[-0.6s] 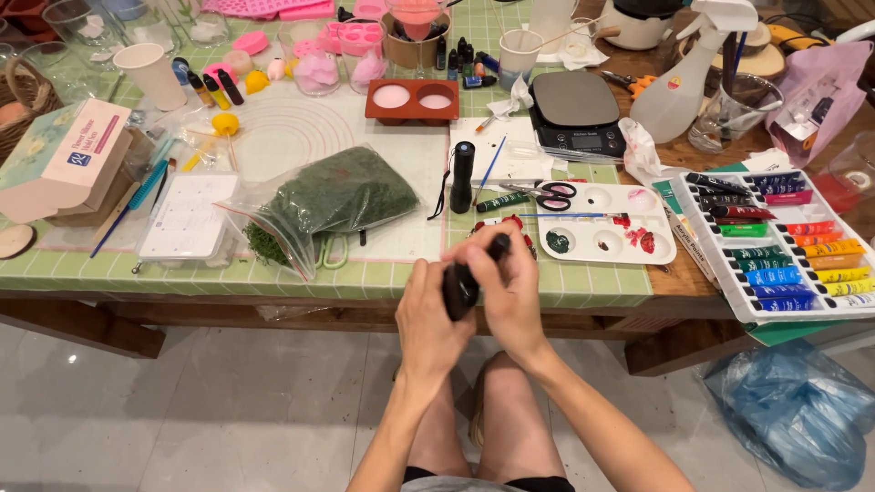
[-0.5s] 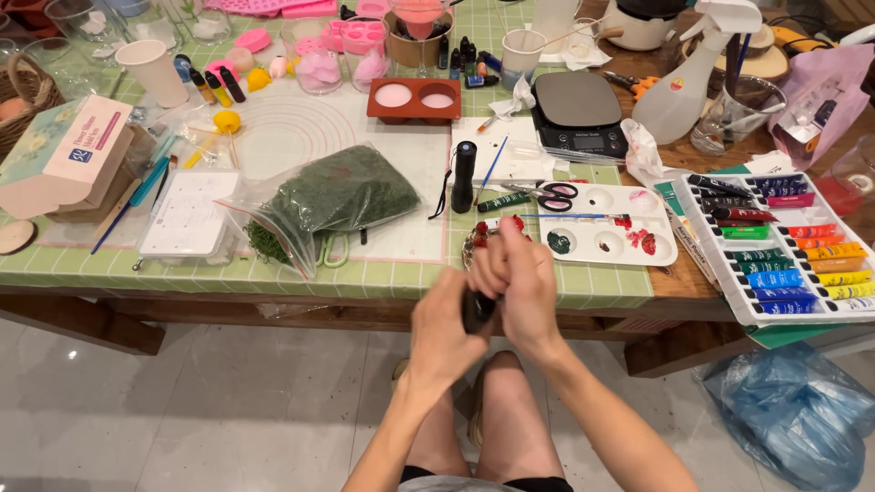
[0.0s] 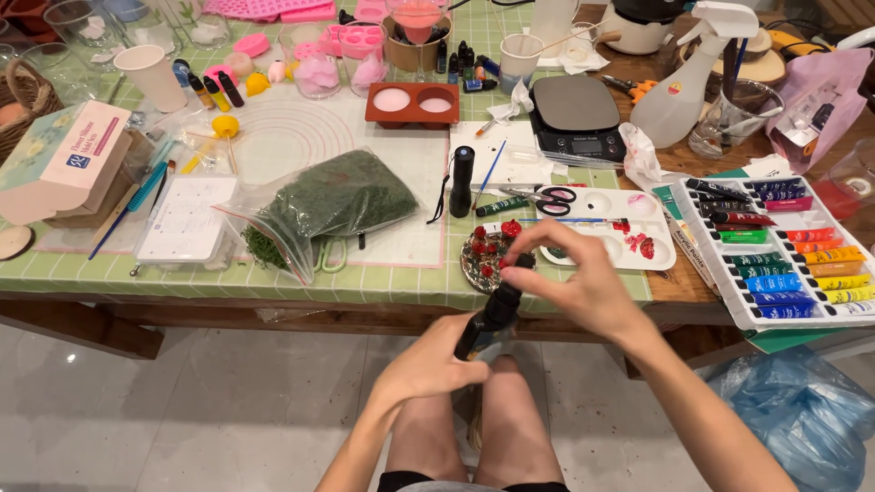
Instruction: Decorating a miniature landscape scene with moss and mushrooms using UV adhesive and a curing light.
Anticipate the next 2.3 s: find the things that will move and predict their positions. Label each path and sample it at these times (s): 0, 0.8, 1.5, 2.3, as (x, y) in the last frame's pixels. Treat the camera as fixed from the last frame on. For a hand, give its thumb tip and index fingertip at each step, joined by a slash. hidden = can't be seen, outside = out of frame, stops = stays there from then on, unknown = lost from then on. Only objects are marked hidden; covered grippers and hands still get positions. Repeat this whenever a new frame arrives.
black UV adhesive bottle: (483, 332) (435, 303) (428, 270) (465, 252)
black bottle cap: (514, 283) (489, 272) (568, 226) (573, 263)
left hand: (484, 377)/(504, 329) (454, 328)/(439, 304) (433, 290)/(423, 270) (436, 262)/(437, 248)
right hand: (512, 273)/(517, 268) (515, 269)/(511, 254) (580, 240)/(572, 221) (588, 271)/(579, 259)

